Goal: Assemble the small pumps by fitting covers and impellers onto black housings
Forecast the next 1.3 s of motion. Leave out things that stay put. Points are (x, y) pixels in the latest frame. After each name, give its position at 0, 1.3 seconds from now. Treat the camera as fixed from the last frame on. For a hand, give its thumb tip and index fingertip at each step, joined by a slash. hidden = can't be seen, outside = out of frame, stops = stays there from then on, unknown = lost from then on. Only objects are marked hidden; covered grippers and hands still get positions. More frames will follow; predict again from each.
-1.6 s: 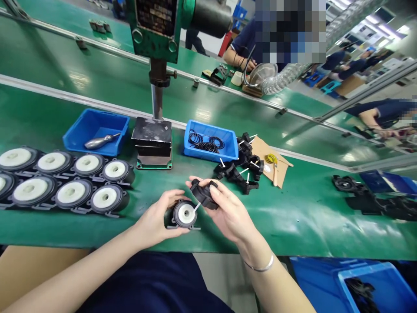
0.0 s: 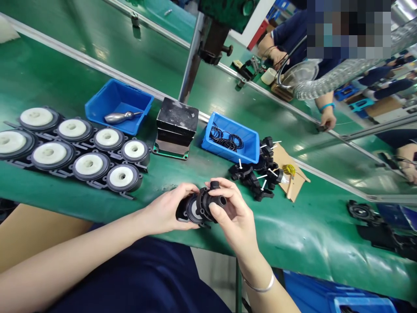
black pump cover with white shaft: (211, 203) (201, 208)
left hand: (198, 228)/(198, 193) (195, 222)/(205, 204)
right hand: (210, 205)/(210, 195) (195, 214)/(206, 206)

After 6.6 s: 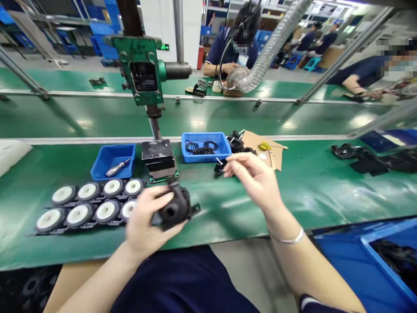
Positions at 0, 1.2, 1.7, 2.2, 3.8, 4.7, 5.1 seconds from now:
black pump housing with white rotor: (177, 209) (185, 214) (186, 214) (185, 215) hidden hidden hidden
black pump cover with white shaft: (171, 207) (196, 204) (196, 205) (196, 206) hidden hidden hidden
black pump housing with white rotor: (129, 210) (129, 210) (129, 210) (129, 210) (129, 210) (129, 210) (141, 215)
black pump cover with white shaft: hidden hidden hidden hidden hidden (253, 176) (262, 184)
left hand: (188, 212)/(180, 195) (195, 219)/(196, 200) (195, 218)/(196, 198) (195, 217)/(195, 201) (217, 230)/(224, 213) (150, 212)/(136, 186) (149, 221)/(149, 201)
right hand: (231, 168)/(226, 163) (191, 207)/(190, 184) (192, 204)/(187, 187) (191, 206)/(185, 190) (305, 191)/(312, 184) (246, 174)/(253, 170) (273, 182)/(260, 174)

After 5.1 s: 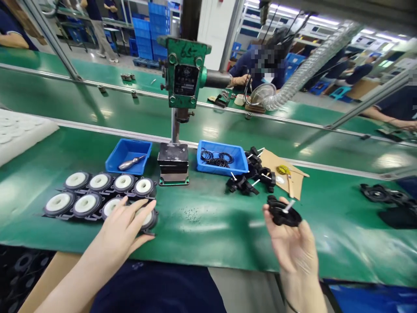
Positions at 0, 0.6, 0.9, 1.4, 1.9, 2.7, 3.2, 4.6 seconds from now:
black pump housing with white rotor: (147, 218) (183, 217) (187, 215) (189, 218) (188, 221) (181, 223) stops
black pump cover with white shaft: (284, 213) (215, 200) (215, 196) (207, 195) (190, 204) (188, 213) (188, 216) (188, 217)
left hand: (153, 226)/(157, 204) (186, 228)/(185, 198) (187, 225)/(187, 196) (190, 231)/(184, 193) (190, 232)/(185, 194) (188, 229)/(190, 203) (188, 231)/(189, 210) (190, 232)/(190, 210)
right hand: (300, 215)/(282, 201) (226, 194)/(214, 184) (225, 189)/(210, 187) (211, 186)/(208, 190) (190, 204)/(192, 199) (184, 221)/(190, 210) (184, 220)/(193, 213) (193, 219)/(187, 218)

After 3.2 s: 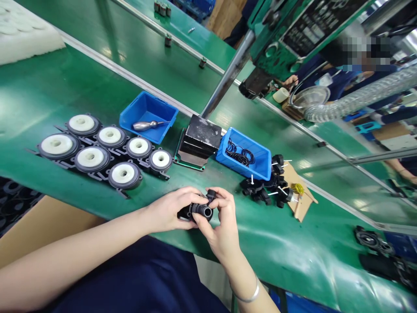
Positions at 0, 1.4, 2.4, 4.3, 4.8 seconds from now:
black pump housing with white rotor: (188, 212) (189, 212) (221, 125) (223, 119) (224, 119)
black pump cover with white shaft: (203, 210) (204, 211) (226, 110) stops
left hand: (196, 223)/(206, 204) (198, 224)/(207, 203) (225, 140)/(218, 107) (225, 133)/(220, 105) (221, 133)/(221, 104)
right hand: (196, 212)/(209, 208) (210, 216)/(209, 217) unknown

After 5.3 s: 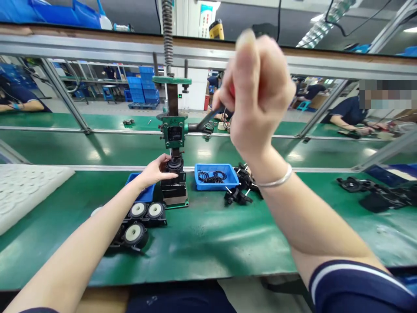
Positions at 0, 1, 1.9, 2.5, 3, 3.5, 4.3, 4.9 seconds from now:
black pump housing with white rotor: (174, 170) (174, 169) (187, 202) (196, 227) (197, 225) (199, 222) (201, 225) (201, 225)
black pump cover with white shaft: (175, 163) (176, 162) (188, 197) (196, 222) (195, 221) (195, 221) (208, 217) (208, 218)
metal press lever with red knob: hidden (212, 122) (201, 95) stops

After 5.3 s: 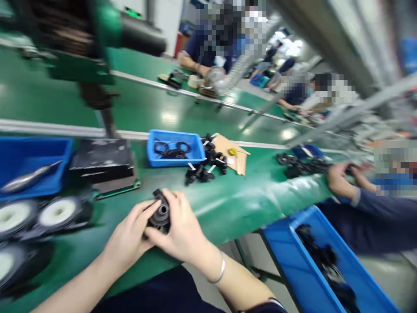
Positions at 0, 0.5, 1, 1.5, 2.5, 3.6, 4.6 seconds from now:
black pump housing with white rotor: (160, 219) (260, 192) hidden hidden hidden hidden hidden
black pump cover with white shaft: (162, 209) (263, 187) hidden hidden hidden hidden hidden
black pump housing with white rotor: (64, 213) (64, 213) (64, 213) (64, 213) (117, 220) stops
black pump cover with white shaft: hidden hidden hidden (199, 175) (190, 173) (178, 177) (179, 176)
right hand: (149, 228)/(164, 189) (259, 190)/(268, 183) (279, 192)/(284, 189) (207, 181)/(197, 173) (196, 178)/(187, 178) (172, 184)/(173, 177) (173, 182)/(174, 175)

